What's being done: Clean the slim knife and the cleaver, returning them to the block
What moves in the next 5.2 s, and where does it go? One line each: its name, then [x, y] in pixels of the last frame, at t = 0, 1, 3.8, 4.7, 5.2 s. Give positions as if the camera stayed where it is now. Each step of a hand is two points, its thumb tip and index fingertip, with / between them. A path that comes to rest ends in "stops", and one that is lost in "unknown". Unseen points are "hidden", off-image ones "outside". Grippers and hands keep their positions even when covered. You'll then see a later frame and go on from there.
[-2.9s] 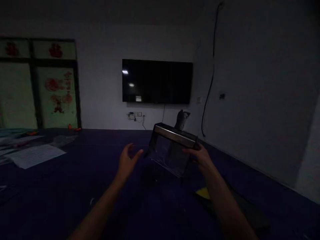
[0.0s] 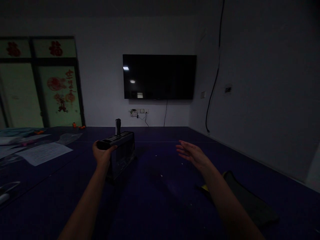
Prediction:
slim black-handled knife: [118, 129] [117, 129] [117, 131] [115, 108] [164, 162]
yellow and gray cloth: [241, 199] [241, 199] [161, 209] [162, 209] [167, 219]
left hand: [116, 146]/[100, 141] [117, 145]/[100, 142] [122, 132]/[116, 132] [118, 97]/[114, 100] [167, 193]/[173, 186]
right hand: [181, 144]/[179, 143] [190, 141]/[189, 141] [166, 181]/[162, 186] [166, 180]/[161, 185] [164, 172]/[160, 171]

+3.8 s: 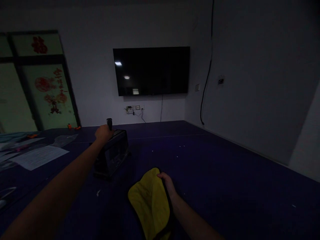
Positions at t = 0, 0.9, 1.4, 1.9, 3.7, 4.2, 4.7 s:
slim black-handled knife: [110, 130] [105, 108] [153, 158] [155, 167] [148, 171] [153, 170] [154, 168]
yellow and gray cloth: [150, 202] [151, 202] [157, 209] [143, 190] [152, 191] [150, 193] [149, 196]
left hand: [115, 131]/[109, 131] [107, 95]/[103, 99] [156, 187]/[162, 180] [156, 204]/[165, 195] [152, 183]/[153, 197] [156, 187]/[155, 197] [155, 186]/[155, 195]
right hand: [158, 175]/[155, 179] [159, 174]/[155, 179] [157, 166]/[154, 166] [154, 171]/[151, 170] [162, 164]/[150, 175] unknown

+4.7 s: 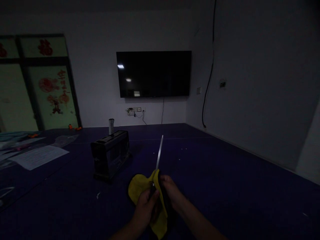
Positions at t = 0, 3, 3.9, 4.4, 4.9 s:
left hand: [159, 189]/[158, 199] [158, 192]/[164, 204] [160, 192]/[163, 201] [155, 187]/[155, 203] [156, 189]/[157, 201]

